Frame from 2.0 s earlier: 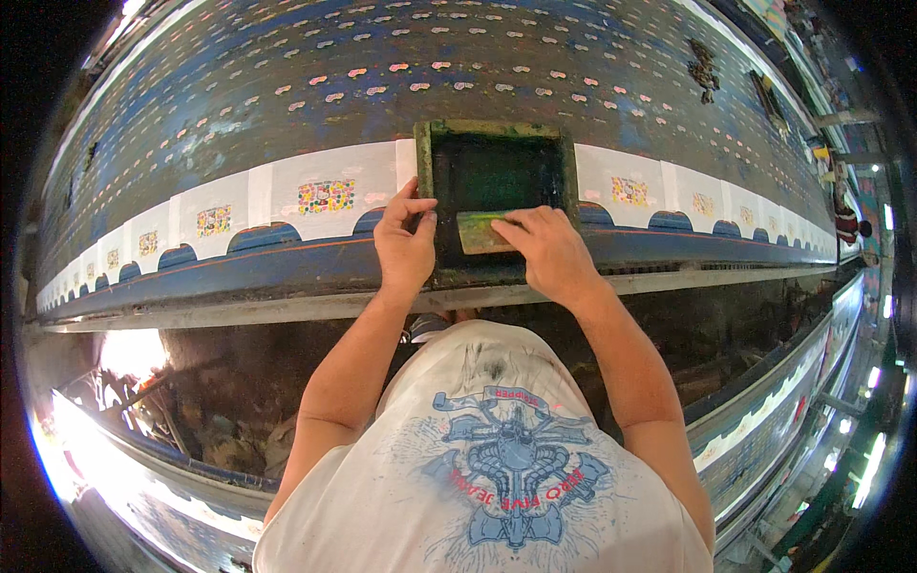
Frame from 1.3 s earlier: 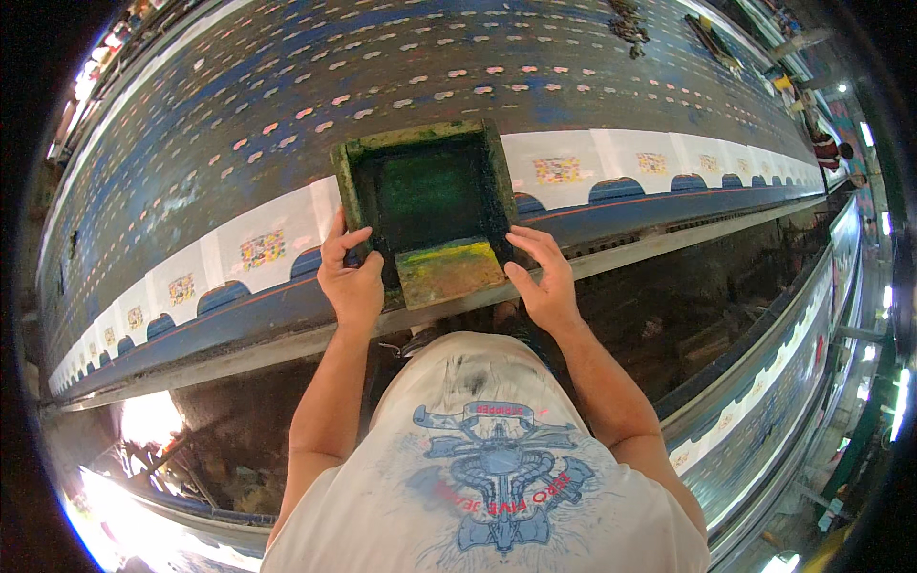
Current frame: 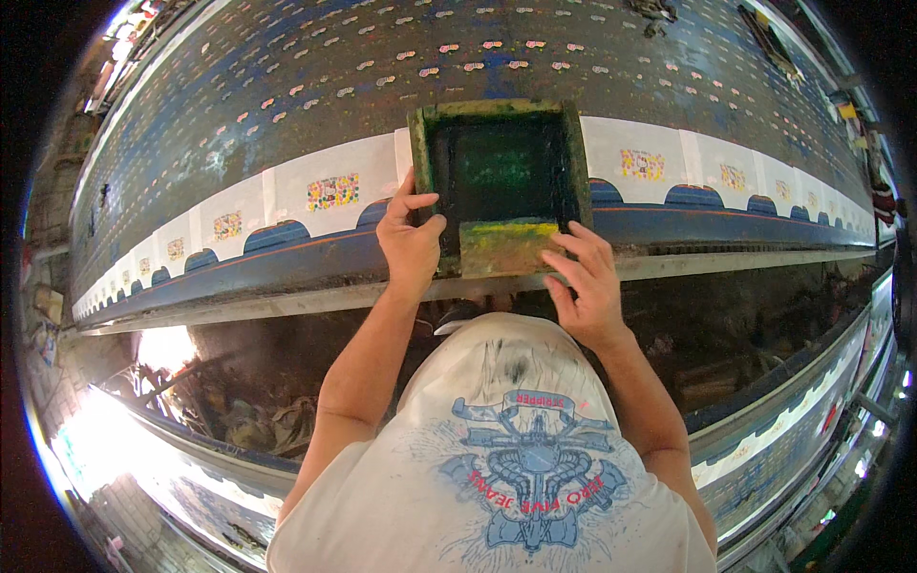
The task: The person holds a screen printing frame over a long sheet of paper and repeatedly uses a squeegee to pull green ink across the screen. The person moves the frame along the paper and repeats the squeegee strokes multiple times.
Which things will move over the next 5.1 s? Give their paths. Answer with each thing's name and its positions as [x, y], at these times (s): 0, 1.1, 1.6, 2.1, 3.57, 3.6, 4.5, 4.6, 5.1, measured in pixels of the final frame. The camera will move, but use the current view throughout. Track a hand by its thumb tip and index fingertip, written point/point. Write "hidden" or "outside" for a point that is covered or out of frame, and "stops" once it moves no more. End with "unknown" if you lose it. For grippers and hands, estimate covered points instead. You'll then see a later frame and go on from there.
green-stained wooden screen printing frame: [500, 186] [505, 184] [505, 184] [506, 183] [632, 188] stops
ink-stained wooden squeegee: [509, 248] [498, 130] [500, 225] [514, 249] [656, 244] [656, 245] [645, 144] [645, 161] [650, 237]
left hand: [438, 217]/[435, 200] [438, 202]/[436, 180] [442, 203]/[440, 185] [443, 216]/[443, 188] [580, 215]/[583, 197] [580, 214]/[583, 196] [578, 191]/[576, 167] stops
right hand: [547, 280]/[545, 255] [529, 136]/[504, 123] [527, 238]/[502, 216] [562, 258]/[568, 226] [668, 281]/[671, 256] [666, 279]/[667, 253] [669, 157]/[648, 138] [669, 175]/[648, 154] [667, 255]/[652, 230]

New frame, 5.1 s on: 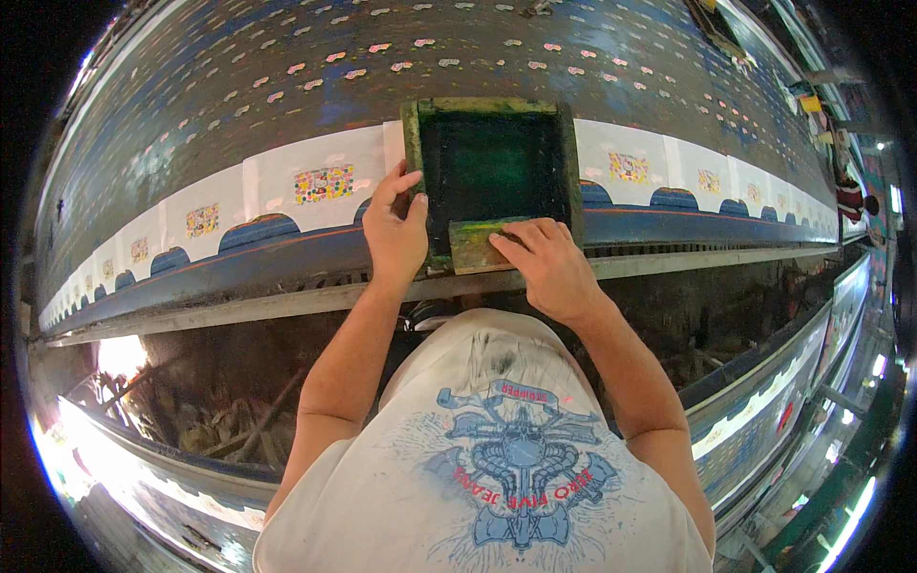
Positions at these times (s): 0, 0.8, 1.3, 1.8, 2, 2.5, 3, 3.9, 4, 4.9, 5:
green-stained wooden screen printing frame: [490, 183] [584, 181] [628, 185] [626, 185] [626, 185] [616, 184] [630, 184] [621, 185] [629, 186] [704, 192] [704, 193]
ink-stained wooden squeegee: [491, 245] [595, 243] [638, 240] [637, 240] [637, 240] [636, 237] [631, 141] [636, 239] [638, 239] [712, 237] [713, 238]
left hand: [424, 200]/[418, 175] [514, 201]/[519, 179] [560, 204]/[561, 182] [562, 206]/[563, 185] [560, 207]/[562, 187] [566, 204]/[564, 175] [575, 193]/[580, 166] [569, 204]/[575, 168] [567, 204]/[576, 171] [656, 202]/[662, 181] [655, 203]/[661, 181]
right hand: [520, 264]/[498, 237] [634, 259]/[640, 233] [676, 264]/[676, 239] [676, 263]/[678, 240] [669, 265]/[677, 244] [654, 249]/[641, 231] [653, 152]/[635, 135] [645, 265]/[645, 239] [656, 260]/[663, 234] [729, 260]/[733, 241] [731, 262]/[734, 242]

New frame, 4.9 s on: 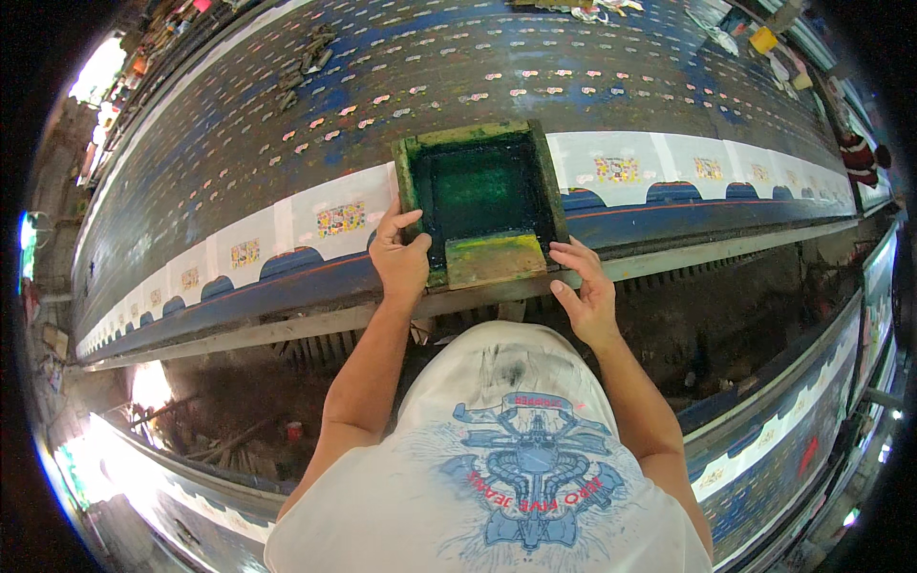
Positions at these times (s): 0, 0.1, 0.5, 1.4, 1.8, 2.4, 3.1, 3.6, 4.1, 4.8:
green-stained wooden screen printing frame: [480, 202] [483, 203] [487, 202] [489, 198] [487, 201] [487, 203] [492, 198] [605, 184] [616, 183] [601, 184]
ink-stained wooden squeegee: [496, 259] [499, 260] [498, 258] [493, 230] [476, 159] [486, 235] [507, 259] [622, 235] [628, 235] [639, 234]
left hand: [424, 236]/[418, 211] [425, 237]/[419, 211] [424, 238]/[414, 212] [416, 232]/[421, 204] [416, 237]/[425, 208] [421, 234]/[423, 208] [434, 234]/[431, 207] [548, 211]/[549, 189] [554, 213]/[551, 189] [555, 214]/[549, 189]
right hand: [550, 285]/[553, 254] [557, 287]/[558, 256] [561, 291]/[561, 260] [527, 229]/[505, 218] [511, 161]/[483, 150] [518, 249]/[493, 227] [569, 262]/[571, 233] [668, 246]/[667, 223] [680, 253]/[676, 229] [649, 258]/[643, 238]

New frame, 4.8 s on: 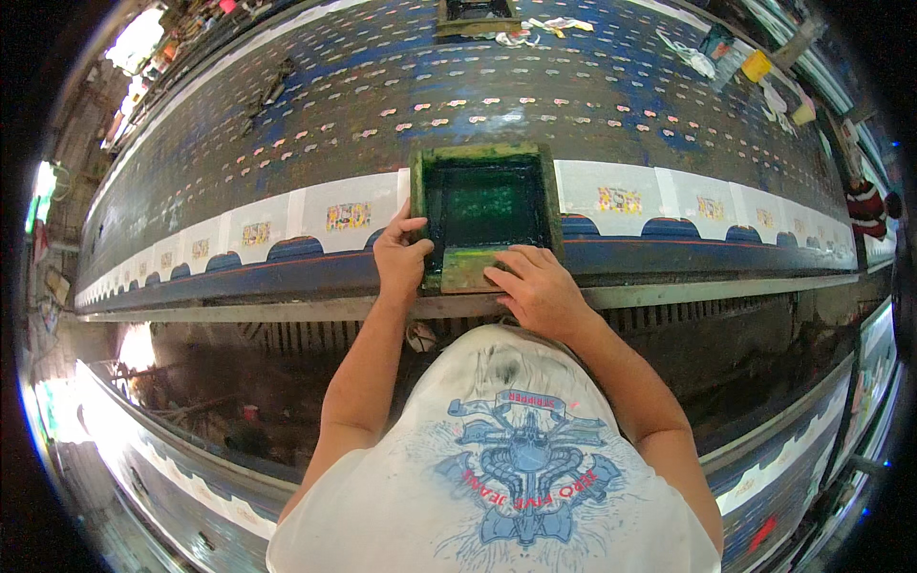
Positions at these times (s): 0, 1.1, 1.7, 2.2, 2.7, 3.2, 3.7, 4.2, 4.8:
green-stained wooden screen printing frame: [484, 216] [487, 216] [491, 219] [504, 214] [617, 216] stops
ink-stained wooden squeegee: [484, 269] [480, 207] [481, 270] [512, 269] [628, 266] [629, 265] [625, 264] [620, 203] [620, 221]
left hand: [429, 245]/[425, 220] [423, 239]/[429, 211] [438, 243]/[433, 210] [450, 238]/[451, 212] [557, 237]/[559, 215] [557, 240]/[556, 215] [558, 236]/[555, 214] [557, 219]/[549, 199] [562, 222]/[557, 202]
right hand: [505, 297]/[493, 274] [513, 221]/[488, 204] [499, 299]/[490, 272] [569, 288]/[573, 261] [670, 288]/[672, 264] [680, 288]/[682, 269] [641, 292]/[638, 268] [647, 205]/[633, 196] [647, 231]/[627, 214]

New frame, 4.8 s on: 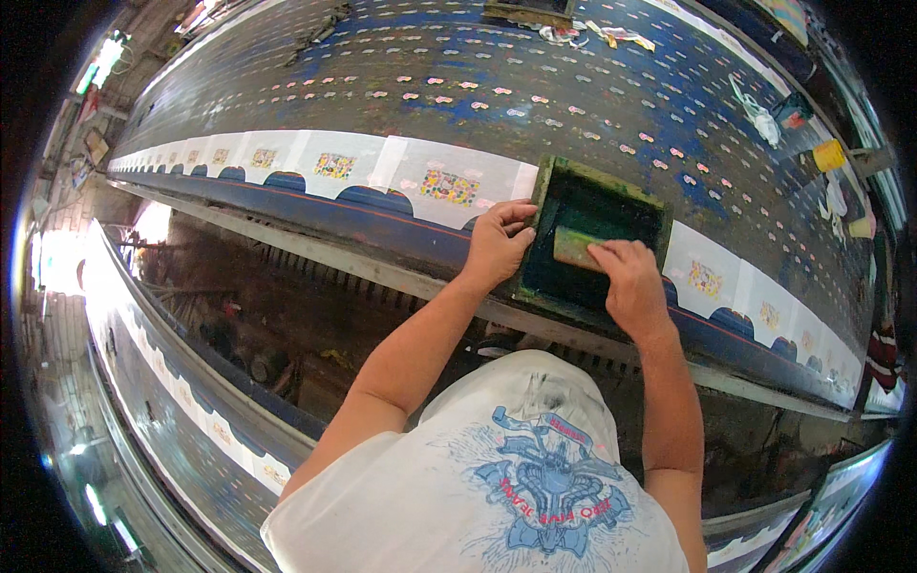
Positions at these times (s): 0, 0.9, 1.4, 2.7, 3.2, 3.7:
green-stained wooden screen printing frame: [590, 244] [590, 253] [663, 274] [701, 297] [688, 284] [691, 284]
ink-stained wooden squeegee: [587, 252] [576, 302] [646, 324] [687, 341] [694, 337] [694, 308]
left hand: [532, 232]/[534, 211] [526, 250]/[539, 221] [601, 271]/[615, 250] [647, 292]/[658, 279] [640, 292]/[646, 274] [641, 281]/[649, 265]
right hand: [614, 273]/[597, 248] [620, 334]/[636, 312] [683, 355]/[696, 335] [720, 368]/[731, 354] [703, 357]/[702, 338] [715, 320]/[709, 309]

